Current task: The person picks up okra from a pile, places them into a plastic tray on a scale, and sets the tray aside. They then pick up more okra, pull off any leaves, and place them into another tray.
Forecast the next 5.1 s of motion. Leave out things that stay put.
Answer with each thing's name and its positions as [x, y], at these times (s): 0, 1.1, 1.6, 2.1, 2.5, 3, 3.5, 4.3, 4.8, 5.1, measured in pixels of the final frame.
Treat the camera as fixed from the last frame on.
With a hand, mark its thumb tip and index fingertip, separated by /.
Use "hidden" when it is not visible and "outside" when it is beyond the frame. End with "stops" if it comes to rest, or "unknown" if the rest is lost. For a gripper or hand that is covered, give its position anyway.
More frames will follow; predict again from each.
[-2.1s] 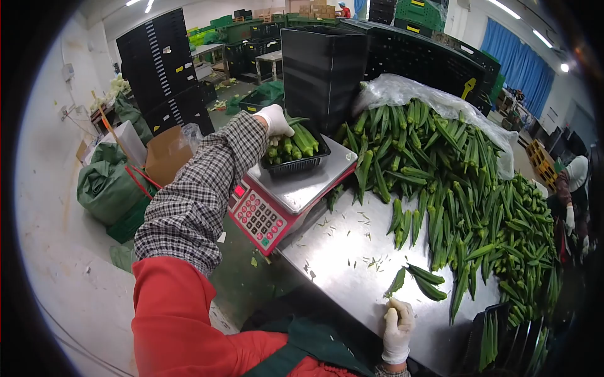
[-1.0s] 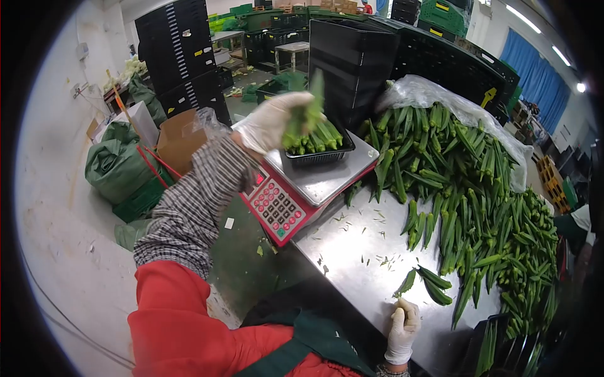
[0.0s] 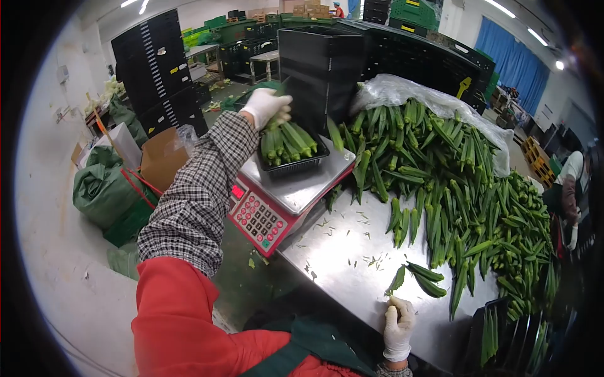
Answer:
black plastic tray: [293, 149] [293, 149] [293, 149] [289, 145] [465, 238] [504, 324] [498, 341] [507, 340] stops
left hand: [290, 100]/[286, 103] [396, 166]/[379, 141] [331, 239]/[340, 210] [258, 145]/[266, 142] [442, 231]/[454, 224] [498, 310]/[501, 305] [499, 333]/[496, 326] [482, 283]/[484, 269] [335, 41]/[326, 35] [338, 41]/[326, 31]
right hand: [392, 309]/[391, 302] [395, 310]/[392, 302] [390, 310]/[387, 302] [390, 309]/[393, 301] [394, 312]/[397, 304] [487, 369]/[477, 376] [478, 375]/[470, 376] [420, 337]/[417, 332] [406, 321]/[404, 321] [409, 320]/[407, 321]

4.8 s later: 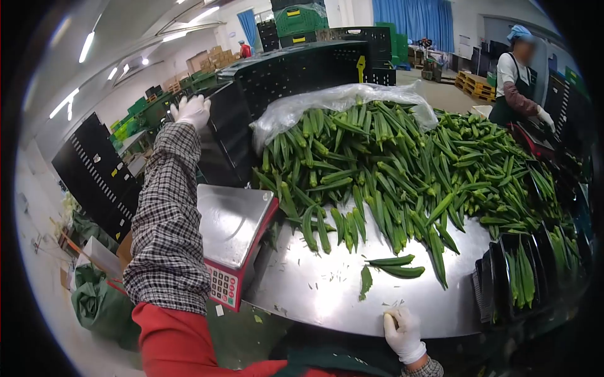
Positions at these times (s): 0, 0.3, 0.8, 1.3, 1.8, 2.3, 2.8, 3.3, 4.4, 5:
bunch of okra pods: [397, 267] [397, 267] [397, 267] [388, 261] [336, 297] [328, 300] [327, 294] [328, 295] [327, 288] [327, 304]
left hand: [207, 103]/[201, 100] [210, 101]/[198, 97] [225, 241]/[218, 220] [340, 316]/[344, 309] [326, 281]/[345, 283] [321, 276]/[343, 280] [320, 282]/[335, 284] [321, 284]/[338, 283] [321, 289]/[335, 279] [319, 296]/[343, 287]
right hand: [390, 315]/[387, 316] [391, 314]/[389, 315] [390, 313]/[388, 311] [397, 264]/[400, 255] [389, 279]/[394, 269] [371, 294]/[380, 286] [380, 230]/[389, 211] [430, 246]/[429, 235] [371, 256]/[379, 244] [336, 297]/[322, 287]

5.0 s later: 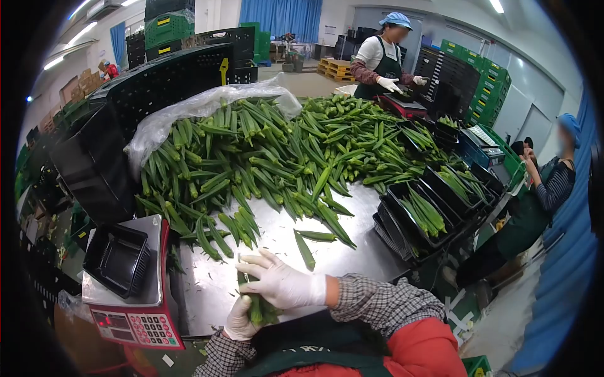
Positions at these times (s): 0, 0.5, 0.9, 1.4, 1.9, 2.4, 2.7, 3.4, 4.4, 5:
bunch of okra pods: [257, 303] [252, 290] [254, 290] [236, 292] [107, 245] [118, 260] stops
pair of okra pods: hidden hidden hidden hidden hidden hidden [194, 223] [220, 284] [106, 269] hidden
left hand: [245, 298]/[262, 281] [246, 293]/[259, 277] [245, 292]/[260, 275] [231, 305]/[234, 278] [104, 239]/[114, 237] [189, 326]/[177, 296] [229, 314]/[227, 299] [211, 287]/[225, 277] [109, 265]/[91, 248] [66, 307]/[62, 292]
right hand: [261, 292]/[243, 288] [334, 225]/[338, 216] [288, 250]/[279, 235] [252, 285]/[227, 271] [257, 264]/[242, 251] [183, 238]/[185, 202] [210, 228]/[204, 211] [225, 276]/[210, 257] [261, 268]/[242, 252] [256, 268]/[241, 258]

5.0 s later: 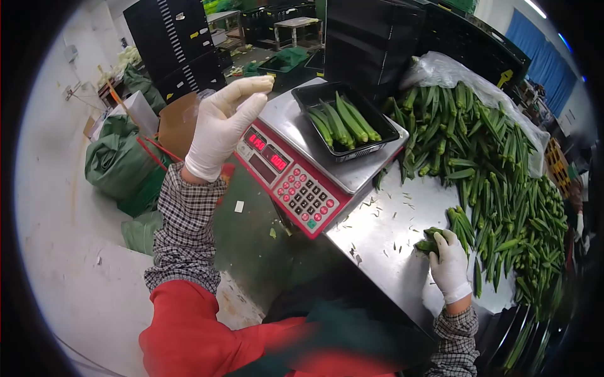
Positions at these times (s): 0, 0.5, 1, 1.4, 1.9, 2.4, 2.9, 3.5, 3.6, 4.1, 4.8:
black plastic tray: [344, 121] [344, 121] [344, 121] [344, 121] [344, 121] [344, 121] [344, 121] [344, 121] [344, 121] [344, 121] [359, 131]
bunch of okra pods: [342, 123] [342, 123] [342, 123] [342, 123] [342, 123] [342, 123] [342, 123] [342, 123] [342, 123] [342, 123] [356, 134]
okra pod: [427, 246] [443, 234] [416, 230] [395, 166] hidden hidden hidden hidden hidden hidden hidden
curved okra pod: hidden hidden hidden [466, 247] [442, 246] [419, 246] [428, 253] [437, 227] stops
okra pod: hidden hidden hidden hidden hidden hidden [469, 276] [472, 272] [461, 276] [305, 64] hidden
left hand: [259, 97]/[270, 83] [300, 150]/[311, 140] [423, 238]/[428, 225] [388, 165]/[418, 142] [408, 238]/[434, 209] [413, 256]/[434, 231] [413, 248]/[438, 239] [448, 272]/[472, 256] [442, 268]/[465, 257] [303, 79]/[317, 62] [321, 95]/[326, 97]
right hand: [435, 253]/[437, 235] [447, 242]/[450, 236] [469, 250]/[474, 238] [467, 257]/[471, 246] [439, 254]/[442, 240] [420, 267]/[425, 251] [426, 286]/[429, 275] [463, 279]/[466, 273] [447, 277]/[454, 265] [459, 276]/[464, 262] [444, 296]/[447, 289]

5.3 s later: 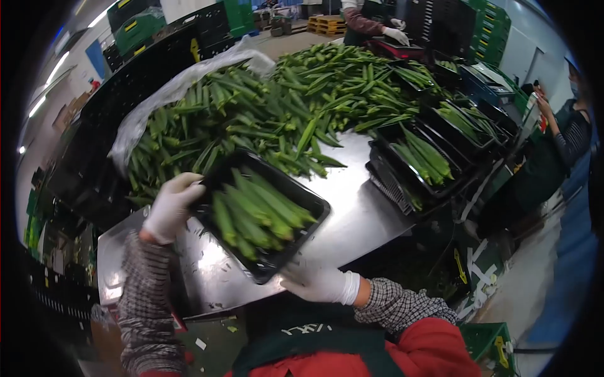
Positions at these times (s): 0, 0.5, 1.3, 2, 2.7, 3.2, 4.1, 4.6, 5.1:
black plastic tray: [260, 214] [366, 211] [331, 206] stops
bunch of okra pods: [259, 215] [362, 211] [355, 210] stops
curved okra pod: [217, 228] [217, 228] [217, 228] [217, 228] [217, 228] [217, 228] [236, 284] [239, 283] [236, 274]
bunch of okra pods: hidden hidden hidden hidden hidden [180, 250] [227, 283] [230, 281] [224, 278]
left hand: [200, 189]/[207, 184] [331, 177]/[324, 170] [67, 153]/[64, 154] [123, 272]/[111, 265] [195, 302]/[198, 298] [185, 294]/[194, 283] [216, 274]/[225, 263] [207, 266]/[226, 255] [215, 272]/[224, 252]
right hand: [286, 280]/[280, 266] [315, 272]/[311, 266] [310, 258]/[306, 256] [308, 259]/[303, 255] [187, 247]/[189, 244] [186, 256]/[191, 252] [262, 211]/[260, 203] [225, 259]/[209, 252] [259, 184]/[256, 173]

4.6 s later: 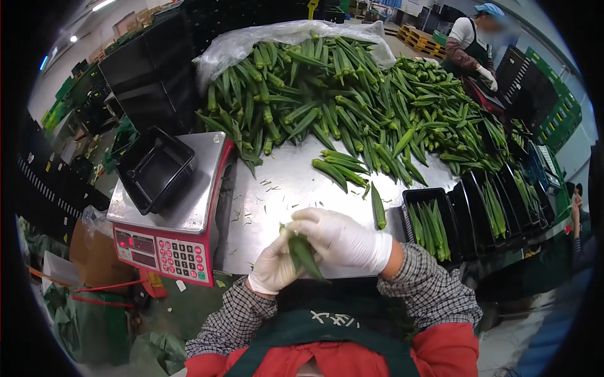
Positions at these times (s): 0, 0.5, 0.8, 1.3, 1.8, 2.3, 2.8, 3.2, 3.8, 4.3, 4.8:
curved okra pod: [306, 256] [301, 245] [300, 241] [299, 244] [298, 248] hidden hidden hidden hidden hidden hidden
bunch of okra pods: [302, 253] [291, 246] [289, 243] [290, 245] [289, 247] [287, 244] [283, 243] [284, 242] [286, 243] [268, 247] [126, 141]
left hand: [283, 229]/[308, 224] [286, 237]/[299, 218] [283, 231]/[294, 215] [285, 235]/[294, 216] [284, 239]/[296, 218] [281, 233]/[291, 216] [273, 234]/[292, 217] [273, 232]/[290, 214] [270, 231]/[294, 216] [263, 250]/[282, 230] [136, 161]/[120, 109]
right hand: [313, 228]/[300, 216] [352, 166]/[350, 153] [325, 193]/[318, 184] [334, 169]/[341, 164] [327, 172]/[331, 166] [344, 167]/[347, 163] [310, 203]/[306, 192] [309, 212]/[305, 191] [366, 188]/[365, 178] [288, 282]/[270, 263] [342, 268]/[338, 253]

